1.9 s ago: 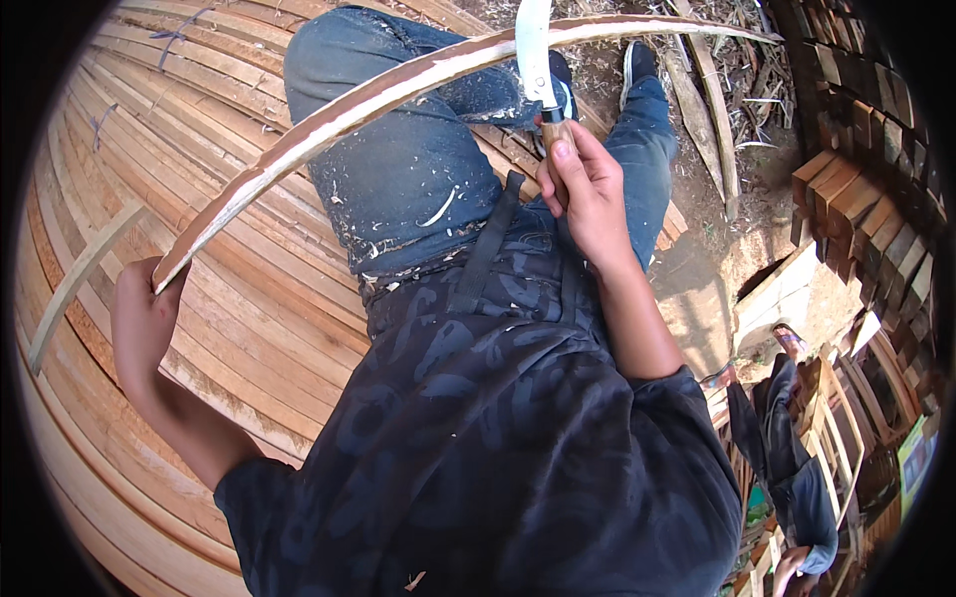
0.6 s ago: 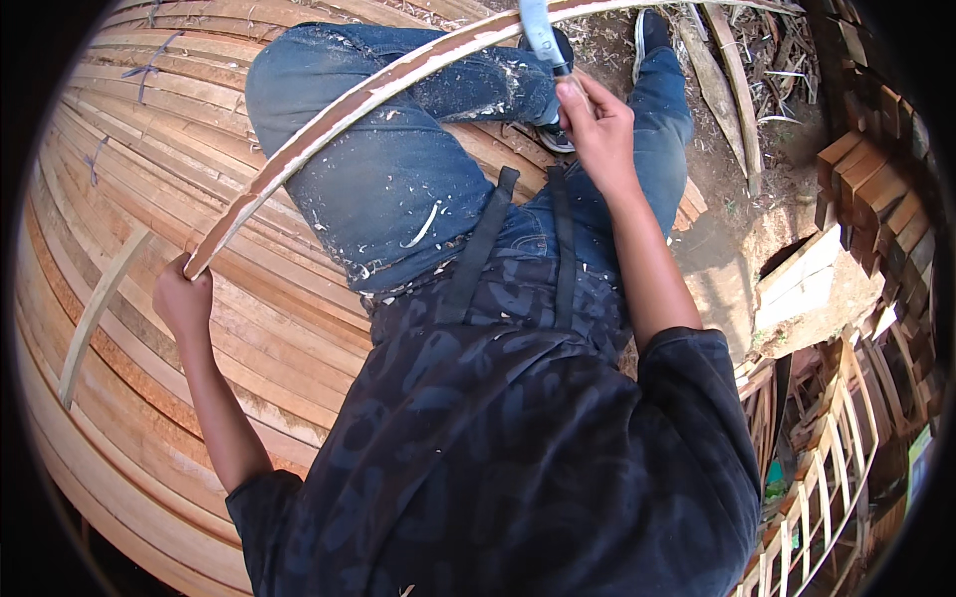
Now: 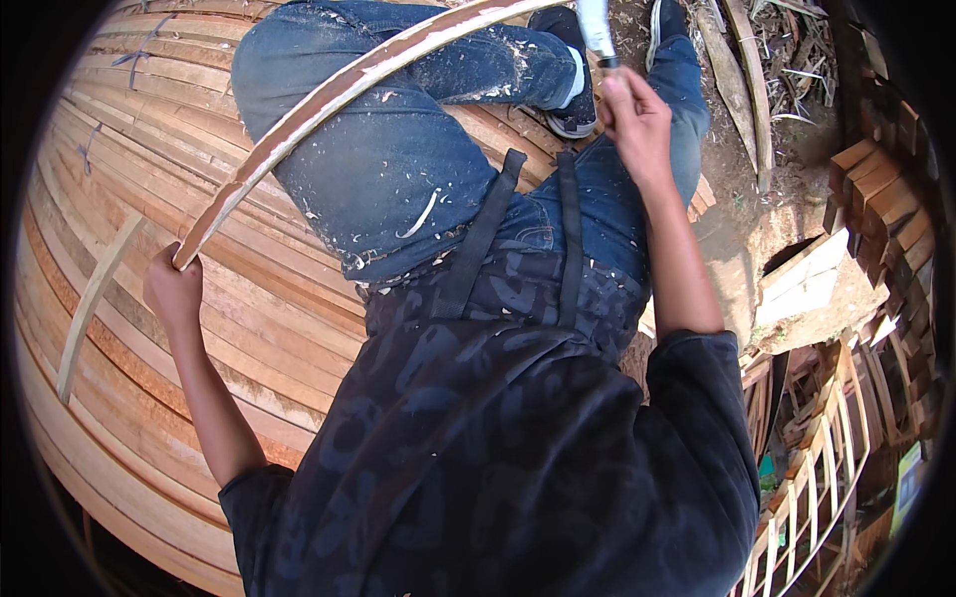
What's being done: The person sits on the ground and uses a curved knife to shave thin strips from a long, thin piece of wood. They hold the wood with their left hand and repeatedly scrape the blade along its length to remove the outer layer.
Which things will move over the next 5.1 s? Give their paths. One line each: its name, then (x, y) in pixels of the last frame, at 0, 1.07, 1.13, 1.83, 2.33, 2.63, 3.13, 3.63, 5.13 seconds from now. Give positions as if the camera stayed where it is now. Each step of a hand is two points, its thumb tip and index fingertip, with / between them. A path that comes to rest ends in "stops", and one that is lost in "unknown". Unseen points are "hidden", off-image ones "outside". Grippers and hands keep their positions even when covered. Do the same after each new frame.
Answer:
long thin wooden stick: (418, 40) (408, 44) (408, 44) (424, 45) (450, 49) (447, 50) (449, 47) (471, 73) (505, 108)
curved knife with wooden handle: (602, 45) (579, 39) (586, 42) (583, 37) (578, 43) (581, 42) (576, 48) (588, 64) (700, 86)
left hand: (187, 255)/(177, 241) (186, 253)/(175, 239) (186, 255)/(176, 241) (190, 257)/(180, 241) (199, 256)/(191, 235) (203, 261)/(195, 240) (204, 257)/(194, 237) (214, 294)/(206, 271) (217, 373)/(210, 354)
right hand: (595, 85)/(585, 76) (609, 60)/(596, 54) (596, 70)/(582, 63) (611, 66)/(599, 62) (583, 83)/(571, 77) (596, 76)/(582, 69) (587, 83)/(575, 81) (605, 102)/(588, 95) (671, 138)/(658, 110)

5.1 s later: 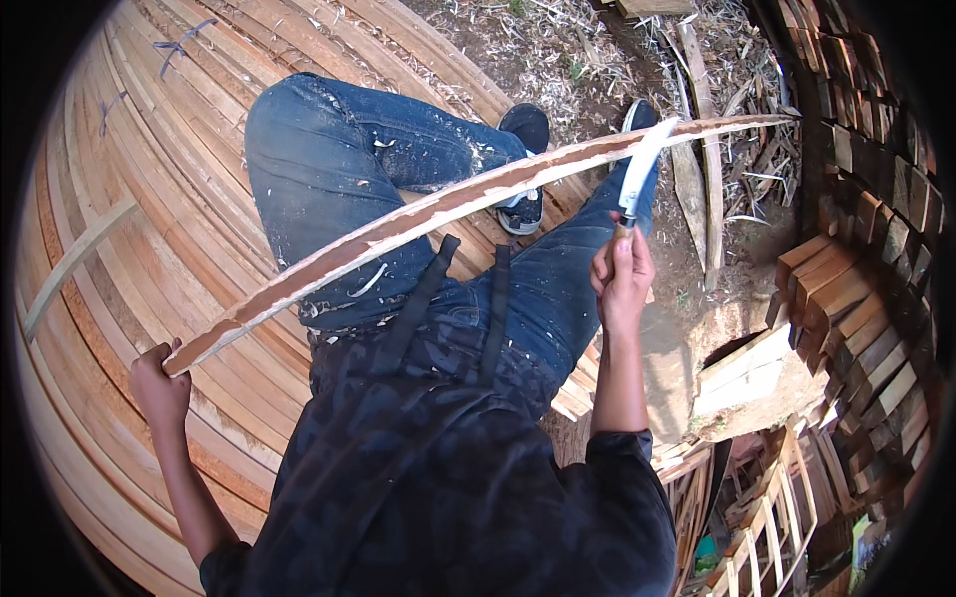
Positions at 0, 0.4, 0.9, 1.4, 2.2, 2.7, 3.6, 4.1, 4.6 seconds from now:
long thin wooden stick: (463, 199) (460, 197) (457, 192) (456, 193) (451, 206) (426, 188) (401, 207) (395, 205) (382, 206)
curved knife with wooden handle: (629, 201) (555, 218) (547, 220) (541, 223) (451, 307) (589, 206) (500, 229) (397, 324) (448, 257)
left hand: (173, 369)/(170, 351) (169, 357)/(166, 343) (169, 345)/(162, 346) (167, 343)/(161, 356) (173, 356)/(169, 351) (171, 318)/(165, 336) (181, 324)/(172, 339) (177, 313)/(168, 329) (178, 306)/(167, 322)
right hand: (592, 247)/(588, 221) (561, 257)/(557, 230) (545, 263)/(535, 238) (538, 269)/(539, 239) (512, 286)/(499, 285) (581, 244)/(581, 218) (512, 264)/(500, 259) (441, 317)/(432, 299) (461, 294)/(458, 278)

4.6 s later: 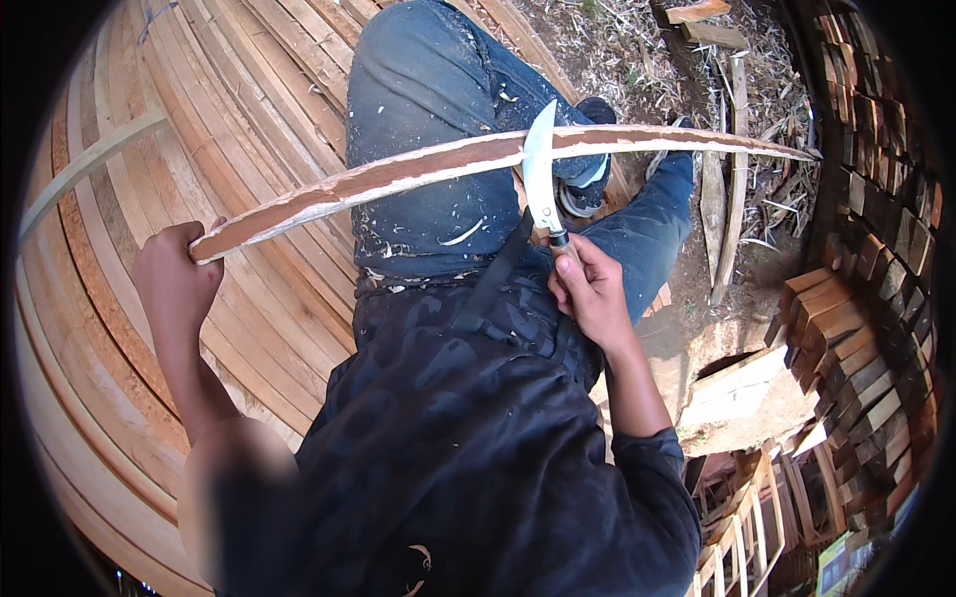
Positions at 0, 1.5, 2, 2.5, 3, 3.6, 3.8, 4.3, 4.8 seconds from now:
long thin wooden stick: (485, 152) (472, 135) (472, 132) (475, 137) (465, 138) (461, 137) (469, 122) (521, 118) (516, 117)
curved knife with wooden handle: (547, 215) (470, 241) (532, 183) (533, 180) (516, 191) (577, 144) (512, 195) (638, 186) (634, 186)
left hand: (216, 222)/(195, 242) (211, 206)/(200, 213) (215, 198)/(202, 212) (215, 227)/(210, 206) (212, 224)/(206, 218) (212, 223)/(205, 207) (232, 208)/(222, 189) (332, 481)/(369, 470) (275, 201)/(260, 133)
right hand: (558, 252)/(549, 238) (501, 272)/(491, 253) (545, 218)/(527, 214) (560, 209)/(542, 204) (527, 231)/(508, 223) (567, 186)/(538, 177) (522, 233)/(514, 240) (619, 222)/(615, 221) (625, 212)/(607, 210)

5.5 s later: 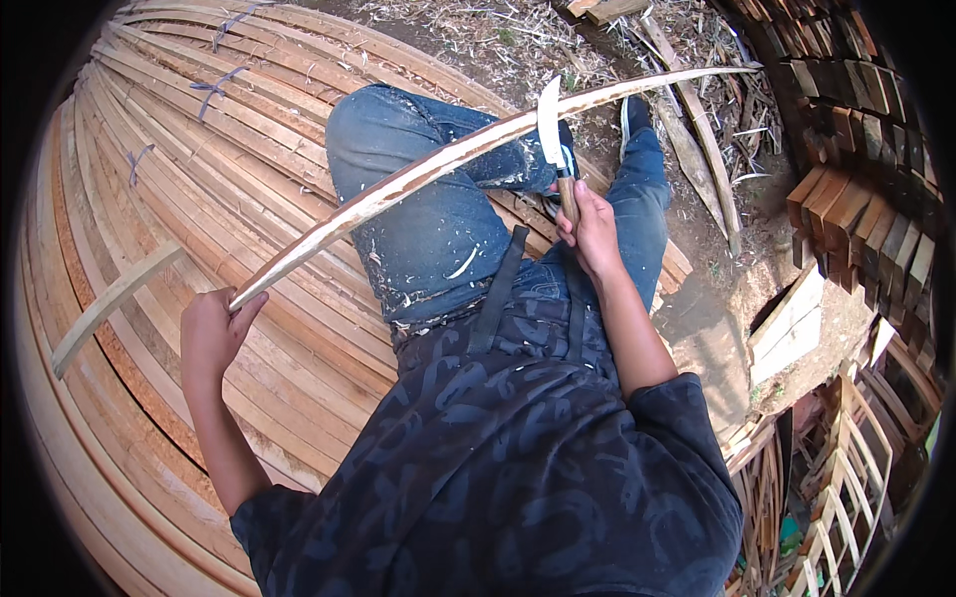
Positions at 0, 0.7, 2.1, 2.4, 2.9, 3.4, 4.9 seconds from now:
long thin wooden stick: (456, 154) (458, 148) (445, 138) (444, 136) (441, 137) (431, 142) (432, 140)
curved knife with wooden handle: (556, 158) (629, 136) (574, 141) (625, 122) (620, 120) (593, 117) (594, 109)
left hand: (263, 295)/(231, 322) (232, 315)/(202, 342) (211, 310)/(173, 336) (203, 310)/(167, 335) stops
right hand: (586, 178)/(555, 187) (616, 160)/(592, 169) (604, 162)/(574, 177) (636, 147)/(604, 151) (625, 145)/(593, 155) (613, 144)/(583, 154) (614, 137)/(580, 148)

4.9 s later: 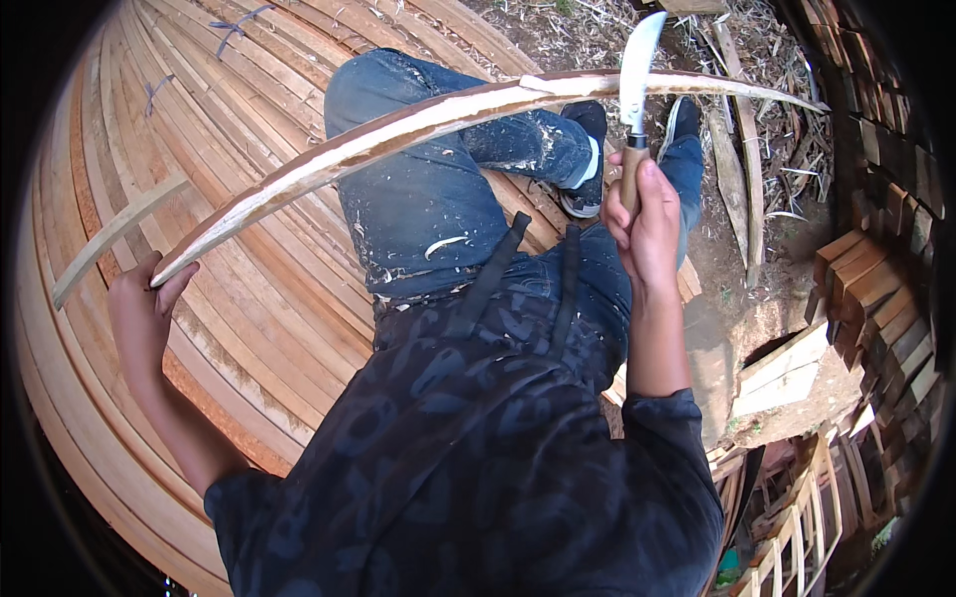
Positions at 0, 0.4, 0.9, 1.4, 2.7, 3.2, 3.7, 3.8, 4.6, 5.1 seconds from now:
long thin wooden stick: (448, 113) (448, 112) (444, 116) (452, 113) (448, 114) (441, 123) (419, 108) (414, 106) (386, 187) (442, 154)
curved knife with wooden handle: (633, 119) (662, 111) (668, 134) (685, 137) (626, 133) (445, 274) (604, 203) (617, 198) (591, 194) (750, 207)
left hand: (190, 260)/(157, 283) (196, 256)/(159, 277) (197, 256)/(161, 276) (202, 262)/(165, 283) (192, 272)/(155, 294) (185, 286)/(151, 308) (151, 273)/(138, 287) (142, 271)/(134, 277) (209, 300)/(176, 301) (183, 325)/(154, 328)
right hand: (648, 158)/(607, 158) (676, 149)/(632, 143) (677, 172)/(635, 164) (675, 168)/(640, 158) (631, 170)/(606, 162) (518, 253)/(501, 238) (608, 246)/(615, 238) (619, 241)/(625, 232) (590, 235)/(608, 216) (742, 239)/(756, 234)

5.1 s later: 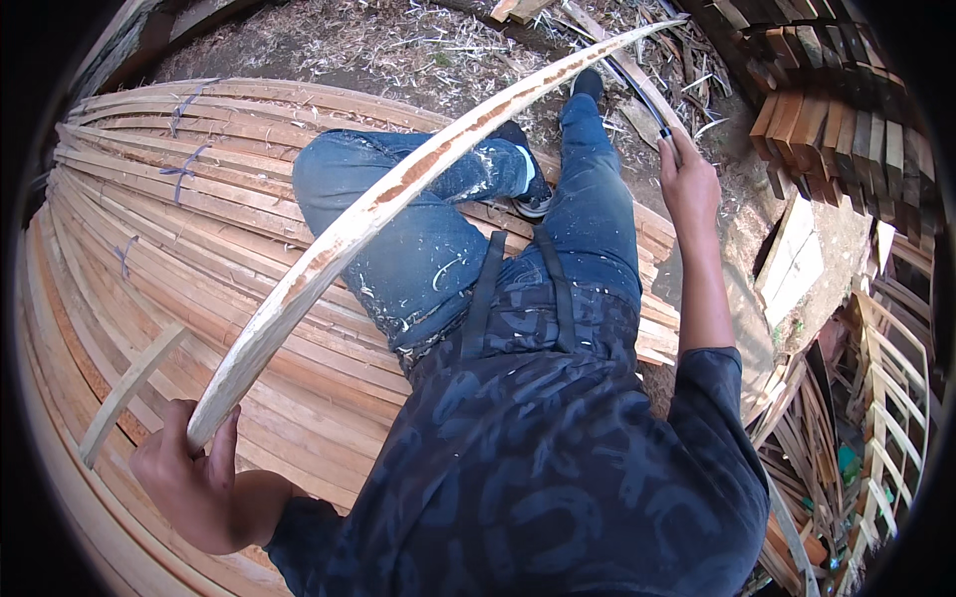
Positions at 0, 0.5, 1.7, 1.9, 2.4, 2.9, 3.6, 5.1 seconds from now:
long thin wooden stick: (406, 179) (392, 169) (409, 153) (407, 143) (404, 142) (404, 144) (414, 160) (438, 202)
curved knife with wooden handle: (654, 115) (486, 150) (649, 110) (532, 107) (510, 102) (522, 96) (620, 82) (619, 99)
left hand: (223, 407)/(193, 416) (209, 411)/(177, 436) (205, 400)/(177, 439) (207, 403)/(172, 445) (199, 381)/(179, 419) (196, 381)/(179, 417) (213, 387)/(196, 438) (260, 431)/(250, 486)
right hand: (665, 141)/(673, 132) (508, 186)/(536, 186) (645, 118)/(656, 151) (555, 136)/(570, 143) (549, 123)/(558, 127) (559, 119)/(574, 123) (626, 103)/(630, 109) (634, 120)/(641, 126)

